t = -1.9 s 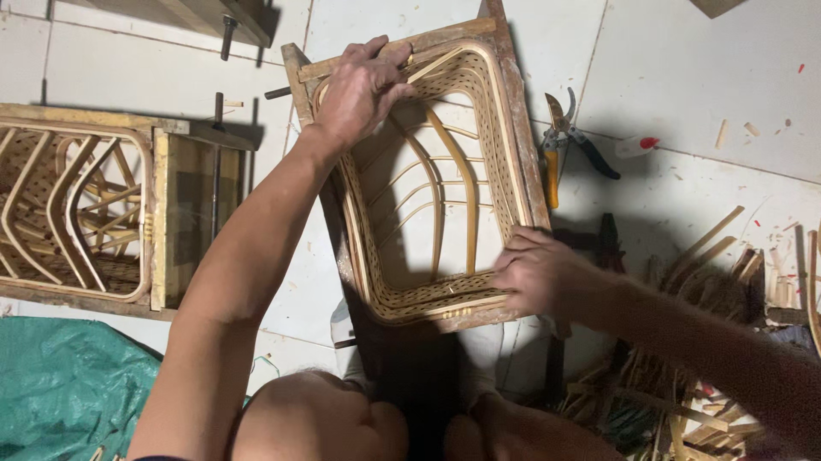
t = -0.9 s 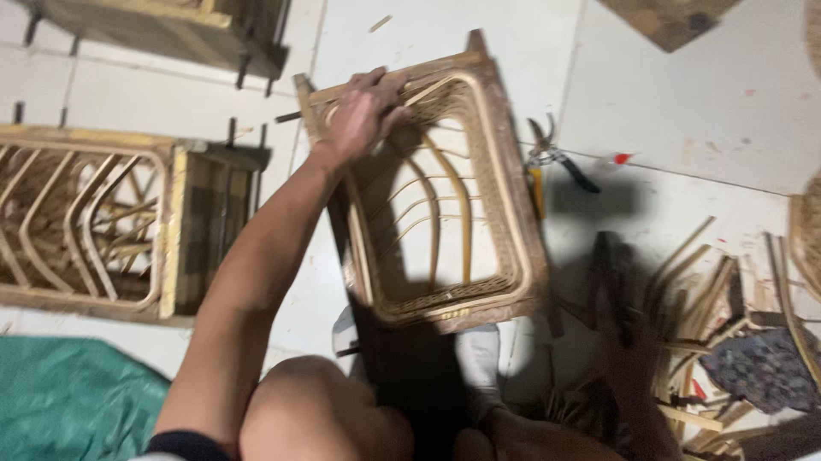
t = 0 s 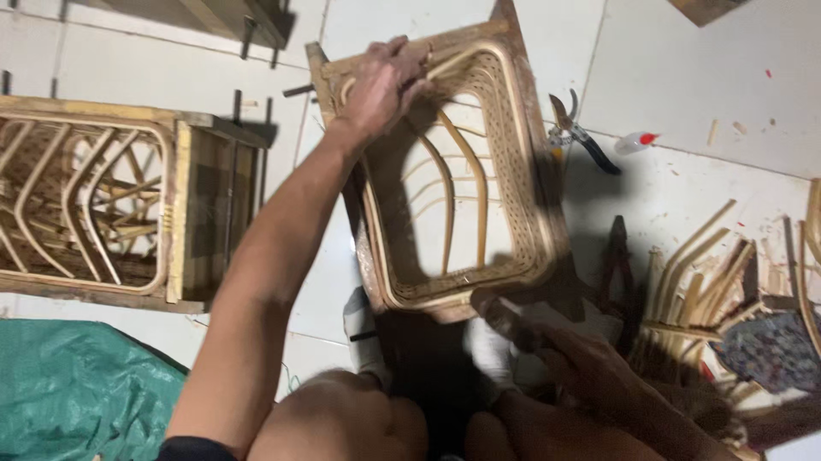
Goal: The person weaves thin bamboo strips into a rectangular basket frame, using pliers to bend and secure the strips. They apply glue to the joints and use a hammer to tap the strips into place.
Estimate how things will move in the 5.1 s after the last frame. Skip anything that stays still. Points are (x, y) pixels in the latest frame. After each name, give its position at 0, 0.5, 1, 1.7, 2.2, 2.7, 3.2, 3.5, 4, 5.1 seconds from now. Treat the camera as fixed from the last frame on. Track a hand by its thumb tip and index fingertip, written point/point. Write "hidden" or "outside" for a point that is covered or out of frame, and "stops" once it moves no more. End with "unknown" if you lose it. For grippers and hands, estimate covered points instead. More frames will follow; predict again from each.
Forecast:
black hammer: (526, 330) (627, 327) (579, 257) (555, 266) (451, 301) (593, 311) (565, 352) stops
left hand: (429, 87)/(422, 77) (442, 95)/(432, 87) (446, 96)/(437, 87) (441, 95)/(431, 90) (431, 91)/(429, 74) (431, 93)/(425, 86) (417, 91)/(409, 89) (411, 97)/(405, 93) (412, 98)/(406, 101) (382, 113)/(399, 104)
right hand: (539, 350)/(528, 318) (628, 339)/(637, 317) (600, 276)/(596, 260) (561, 276)/(559, 261) (457, 308)/(458, 323) (568, 312)/(587, 293) (607, 333)/(614, 326) (615, 317)/(620, 313) (546, 261)/(546, 259) (323, 120)/(353, 93)

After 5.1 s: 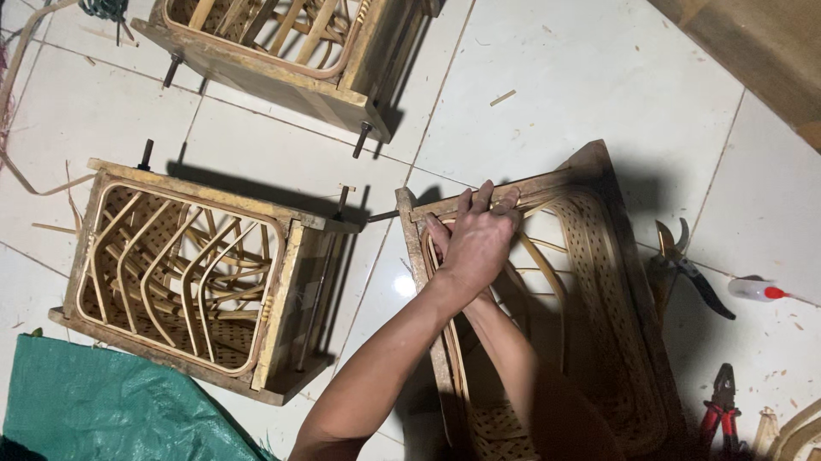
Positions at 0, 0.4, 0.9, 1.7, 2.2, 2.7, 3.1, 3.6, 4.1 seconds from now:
wooden mold with rectangular bamboo basket: (532, 320) (539, 333) (536, 329) (549, 331) (550, 326) (531, 321) (533, 310) (505, 292) (540, 316)
left hand: (487, 233)/(506, 225) (517, 232)/(508, 227) (516, 230)/(508, 226) (518, 230)/(515, 196) (520, 222)/(520, 196) (510, 220)/(516, 206) (524, 213)/(523, 196) (499, 201)/(501, 188) (523, 220)/(518, 201)
right hand: (424, 226)/(455, 196) (446, 321)/(440, 311) (451, 313)/(441, 295) (647, 279)/(599, 256) (634, 277)/(587, 259) (571, 260)/(547, 246) outside (780, 388)/(802, 402) outside

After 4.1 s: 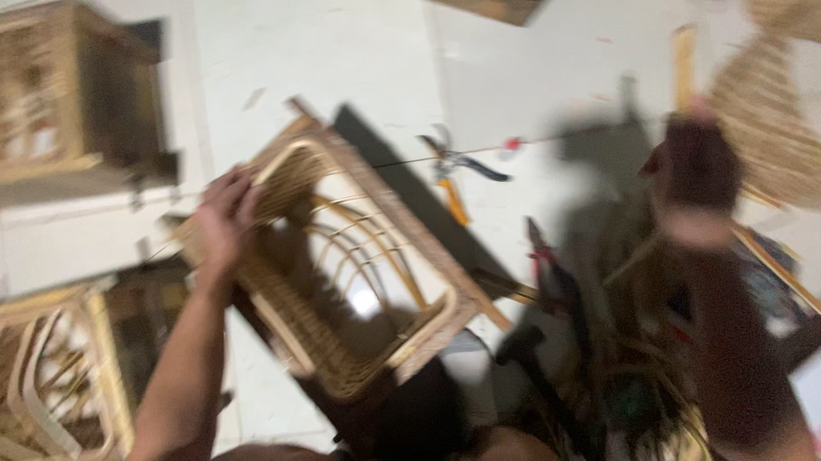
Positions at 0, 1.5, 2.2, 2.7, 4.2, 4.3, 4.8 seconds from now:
wooden mold with rectangular bamboo basket: (333, 262) hidden (309, 252) stops
straight flat bamboo strip: hidden hidden (595, 262) (555, 283) (688, 329) stops
right hand: (641, 153)/(650, 137) (685, 280)/(688, 281) (623, 299)/(629, 285) (611, 277)/(616, 270) (592, 243)/(608, 239) (623, 234)/(635, 230) (666, 244)/(670, 234)

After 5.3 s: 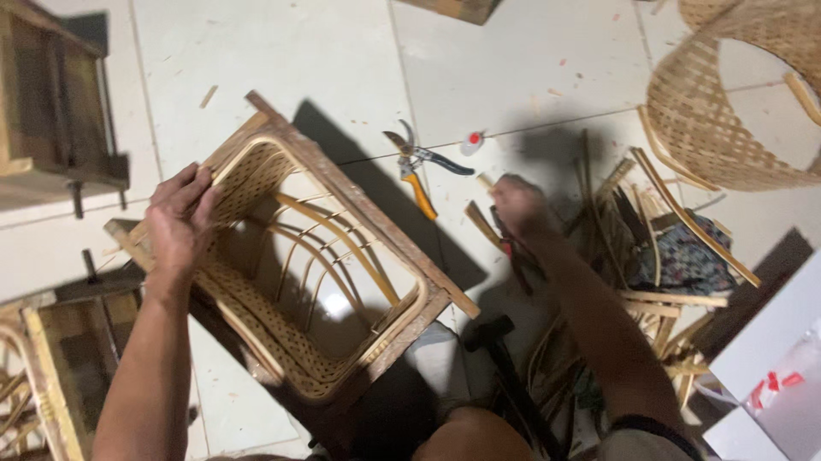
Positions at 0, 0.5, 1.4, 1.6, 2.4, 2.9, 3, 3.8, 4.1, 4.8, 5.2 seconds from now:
wooden mold with rectangular bamboo basket: (298, 262) (279, 272) (278, 274) (277, 274) (277, 278) (287, 283) (284, 282) (322, 283) (325, 275) (291, 283) (283, 294)
black hammer: (509, 374) (509, 374) (509, 374) (509, 374) (509, 374) (509, 374) (509, 374) (509, 374) (509, 374) (509, 374) (531, 347)
long arched bamboo strip: (532, 230) (391, 235) (270, 227) (261, 227) (211, 243) (197, 241) (188, 240) (202, 305) stops
left hand: (216, 189)/(205, 171) (201, 194)/(189, 176) (211, 196)/(202, 180) (211, 196)/(202, 182) (213, 207)/(206, 172) (212, 225)/(222, 181) (211, 224)/(222, 182) (221, 230)/(182, 236) (205, 269)/(168, 289) (202, 360)/(162, 380) (192, 359)/(138, 370)
right hand: (498, 193)/(503, 190) (384, 83)/(374, 58) (254, 151)/(247, 132) (252, 159)/(244, 141) (232, 207)/(229, 193) (238, 212)/(231, 199) (236, 213)/(231, 201) (434, 374)/(429, 364) (434, 299)/(429, 277) (480, 234)/(473, 232) (520, 308)/(522, 299)

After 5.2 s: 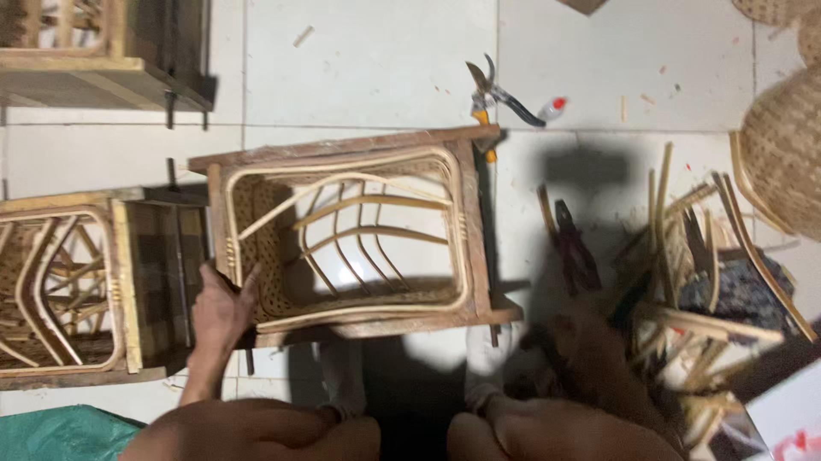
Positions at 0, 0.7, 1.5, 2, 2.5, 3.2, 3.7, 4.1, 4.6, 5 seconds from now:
wooden mold with rectangular bamboo basket: (346, 237) (376, 244) (362, 236) (362, 236) (371, 214) (369, 219) (362, 233) (373, 237) (370, 233) (374, 227)
black hammer: (564, 356) (427, 300) (190, 202) (192, 193) (204, 285) (234, 255) (516, 271) (540, 221) (552, 310) (533, 330)
left hand: (261, 270)/(215, 268) (268, 247)/(221, 237) (269, 246)/(210, 233) (273, 249)/(211, 233) (268, 211)/(261, 219) (269, 219)/(235, 187) (371, 316)/(369, 277) (373, 315)/(384, 289) (373, 319)/(375, 290) (372, 303)/(371, 290)
right hand: (567, 310)/(570, 303) (443, 241)/(444, 232) (235, 213)/(238, 202) (243, 205)/(239, 183) (263, 299)/(248, 266) (295, 265)/(293, 238) (548, 284)/(542, 257) (532, 240)/(527, 208) (557, 325)/(556, 297) (543, 346)/(541, 319)

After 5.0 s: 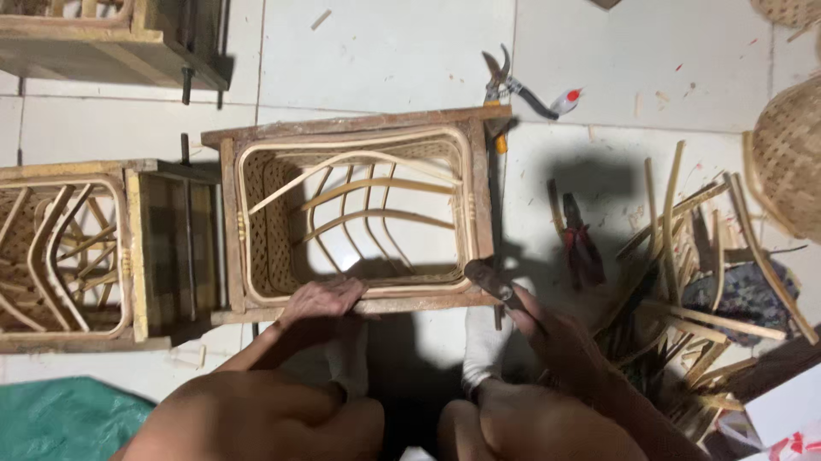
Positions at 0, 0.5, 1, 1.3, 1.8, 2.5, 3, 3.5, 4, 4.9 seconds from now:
wooden mold with rectangular bamboo basket: (355, 215) (349, 221) (349, 211) (352, 210) (332, 211) (343, 218) (340, 213) (345, 213) (341, 207) (312, 221)
black hammer: (509, 297) (475, 322) (545, 230) (534, 234) (493, 231) (493, 231) (493, 231) (493, 231) hidden hidden
red-handled pliers: (580, 238) (580, 238) (580, 238) (580, 238) (563, 216) (461, 206) (439, 186) (446, 183) (444, 182) (466, 248)
long arched bamboo strip: (355, 155) (355, 155) (355, 155) (355, 155) (333, 156) (348, 165) stops
left hand: (356, 291)/(354, 278) (365, 295)/(364, 284) (368, 290)/(370, 279) (381, 264)/(369, 254) (353, 170)/(372, 143) (435, 135)/(413, 104) (438, 133)/(418, 82) (438, 134)/(417, 83) (435, 130)/(413, 88) (232, 184)/(234, 167)
right hand: (522, 322)/(520, 296) (513, 342)/(505, 319) (551, 264)/(547, 244) (533, 259)/(537, 240) (547, 236)/(562, 218) (455, 265)/(457, 255) (420, 191)/(415, 188) (431, 193)/(421, 193) (419, 212)/(419, 197) (458, 285)/(455, 253)

